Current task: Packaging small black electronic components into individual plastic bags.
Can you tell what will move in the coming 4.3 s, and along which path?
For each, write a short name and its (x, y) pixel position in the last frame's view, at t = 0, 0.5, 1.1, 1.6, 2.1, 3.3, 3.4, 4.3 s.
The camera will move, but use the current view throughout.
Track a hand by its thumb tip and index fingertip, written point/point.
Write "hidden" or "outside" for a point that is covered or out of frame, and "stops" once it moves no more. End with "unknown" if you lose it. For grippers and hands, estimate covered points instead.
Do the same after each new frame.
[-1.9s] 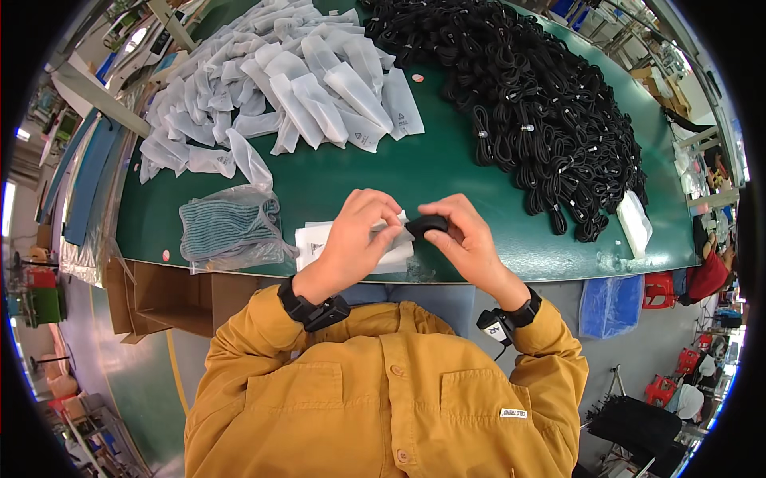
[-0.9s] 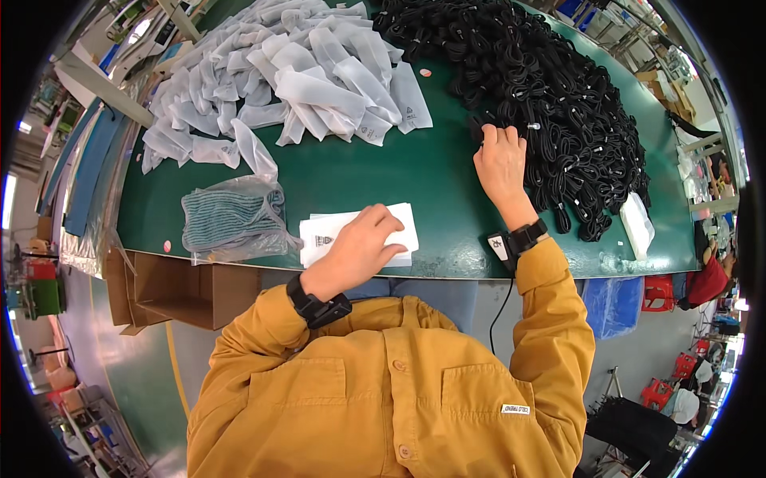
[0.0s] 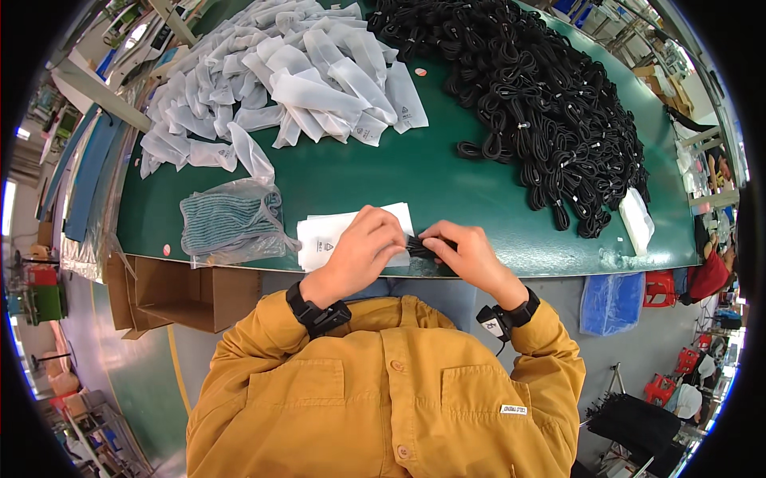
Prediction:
coiled black cable: (424, 246) (415, 211) hidden hidden hidden hidden hidden hidden
frosted plastic bag: (353, 243) (398, 220) (337, 124) stops
coiled black cable: hidden hidden (496, 131) (432, 226) (421, 243) hidden hidden hidden
frosted plastic bag: hidden hidden hidden (352, 234) (351, 228) (322, 172) stops
coiled black cable: (481, 152) (481, 152) (481, 152) (481, 152) (481, 152) (467, 179) (455, 192) (432, 238)
left hand: (396, 244)/(396, 241) (393, 202)/(391, 203) (400, 236)/(401, 224) (388, 229)/(384, 226) (390, 230)/(388, 227) (397, 241)/(393, 230) (398, 238)/(394, 229) (401, 243)/(399, 237)
right hand: (428, 247)/(421, 227) (438, 217)/(433, 197) (491, 147)/(498, 138) (439, 232)/(439, 217) (434, 246)/(431, 233) (476, 191)/(476, 171) (461, 202)/(462, 177) (426, 241)/(420, 226)

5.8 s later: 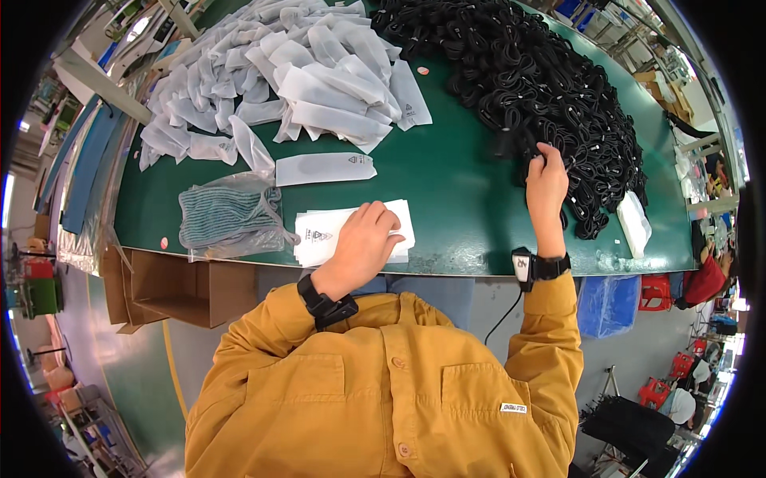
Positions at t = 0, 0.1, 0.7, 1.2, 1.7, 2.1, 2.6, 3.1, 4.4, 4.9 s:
coiled black cable: (530, 155) (516, 166) (434, 217) (412, 246) (407, 209) hidden hidden hidden hidden hidden
frosted plastic bag: hidden hidden (348, 230) (345, 217) (391, 216) (355, 103) (356, 119) stops
coiled black cable: hidden (470, 140) (445, 140) (445, 140) (445, 140) (457, 143) (446, 184) (431, 220) (428, 205) (416, 199)
frosted plastic bag: hidden hidden hidden hidden hidden hidden hidden (348, 226) (405, 200) (410, 206)
left hand: (398, 237)/(394, 228) (394, 236)/(390, 228) (385, 235)/(383, 231) (383, 226)/(382, 222) (388, 196)/(386, 196) (359, 132)/(360, 118) (395, 236)/(391, 225) (389, 226)/(384, 221) (410, 183)/(412, 181) (415, 147)/(426, 158)
right hand: (537, 155)/(540, 145) (525, 170)/(521, 157) (447, 225)/(445, 209) (434, 255)/(427, 237) (423, 215)/(420, 185) (445, 157)/(448, 147) (458, 193)/(464, 182) (441, 231)/(443, 212) (436, 216)/(438, 193) (434, 189)/(442, 178)

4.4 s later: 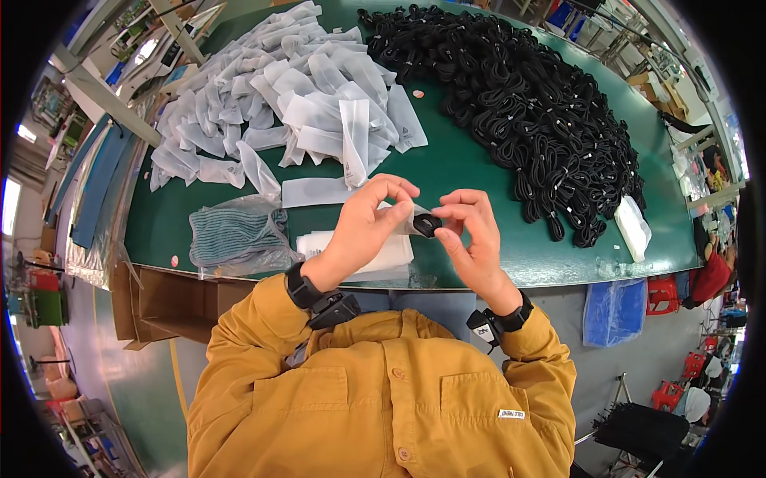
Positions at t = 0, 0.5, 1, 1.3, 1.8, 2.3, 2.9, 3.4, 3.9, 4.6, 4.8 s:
frosted plastic bag: (405, 220) (410, 225) (360, 107) hidden hidden hidden hidden hidden hidden hidden hidden
pile of bagged cables: (285, 99) (285, 99) (285, 99) (277, 91) (258, 82) (254, 90) (264, 97) stops
pile of black cables: (530, 110) (530, 110) (530, 110) (530, 110) (530, 110) (506, 65) (504, 75) (488, 95) (515, 122) stops
clear bag of teal gloves: (239, 235) (239, 235) (239, 235) (239, 235) (239, 235) (239, 235) (239, 235) (220, 242) (237, 245) (239, 237) (239, 237)
coiled black cable: hidden hidden hidden hidden hidden hidden hidden hidden (469, 180) (445, 211) (443, 215)
left hand: (408, 203)/(410, 202) (412, 169)/(424, 179) (327, 189)/(353, 138) (306, 169)/(353, 141) (264, 139)/(303, 116) (278, 142)/(315, 114) (269, 157)/(297, 127) (261, 246)/(257, 225) (262, 233)/(258, 226) (332, 232)/(335, 223) (392, 246)/(391, 237)
right hand: (434, 234)/(435, 212) (432, 209)/(438, 197) (444, 178)/(462, 137) (365, 172)/(379, 110) (320, 143)/(323, 99) (382, 52)/(383, 39) (403, 94)/(399, 77) (448, 163)/(426, 133) (477, 192)/(481, 175) (451, 226)/(452, 202) (451, 229)/(452, 204)

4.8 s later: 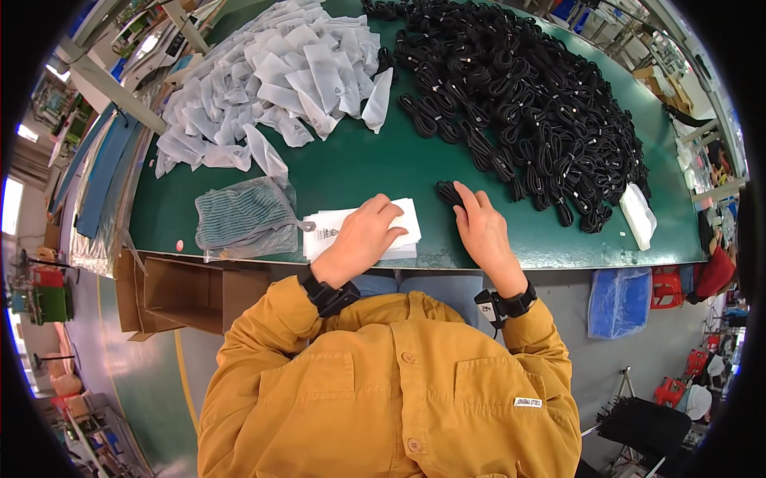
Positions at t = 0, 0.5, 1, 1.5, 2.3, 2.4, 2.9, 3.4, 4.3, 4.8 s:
coiled black cable: (451, 196) (439, 224) (435, 234) (421, 191) hidden hidden hidden hidden hidden hidden
frosted plastic bag: hidden (358, 227) (371, 216) (410, 192) (365, 92) stops
coiled black cable: hidden hidden hidden hidden (449, 204) (436, 216) (431, 236) (414, 208) hidden hidden
frosted plastic bag: hidden hidden hidden hidden (359, 225) (358, 225) (359, 212) (389, 200) (341, 123) (341, 123)
coiled black cable: hidden hidden hidden hidden (461, 153) (461, 153) (461, 153) (461, 153) (441, 207) (425, 231)
left hand: (400, 226)/(399, 217) (396, 223)/(392, 218) (411, 230)/(408, 226) (391, 164)/(391, 162) (397, 225)/(393, 221) (394, 224)/(390, 221) (403, 230)/(399, 225) (398, 195)/(394, 192) (394, 225)/(389, 223) (394, 229)/(390, 224)
right hand: (459, 211)/(460, 186) (443, 232)/(441, 208) (435, 229)/(435, 217) (434, 206)/(441, 185) (465, 215)/(462, 200) (455, 224)/(451, 209) (437, 235)/(433, 224) (426, 221)/(420, 198) (454, 217)/(456, 199) (446, 242)/(438, 229)

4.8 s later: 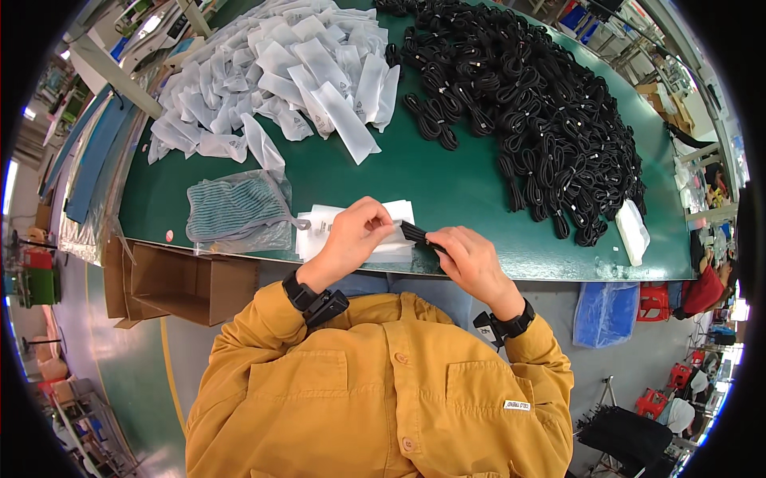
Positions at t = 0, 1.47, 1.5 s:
frosted plastic bag: (353, 227) (323, 114) (323, 114)
coiled black cable: (513, 185) (441, 214) (436, 217)
right hand: (441, 248)/(435, 234) (452, 225)/(455, 212) (448, 228)/(449, 215)

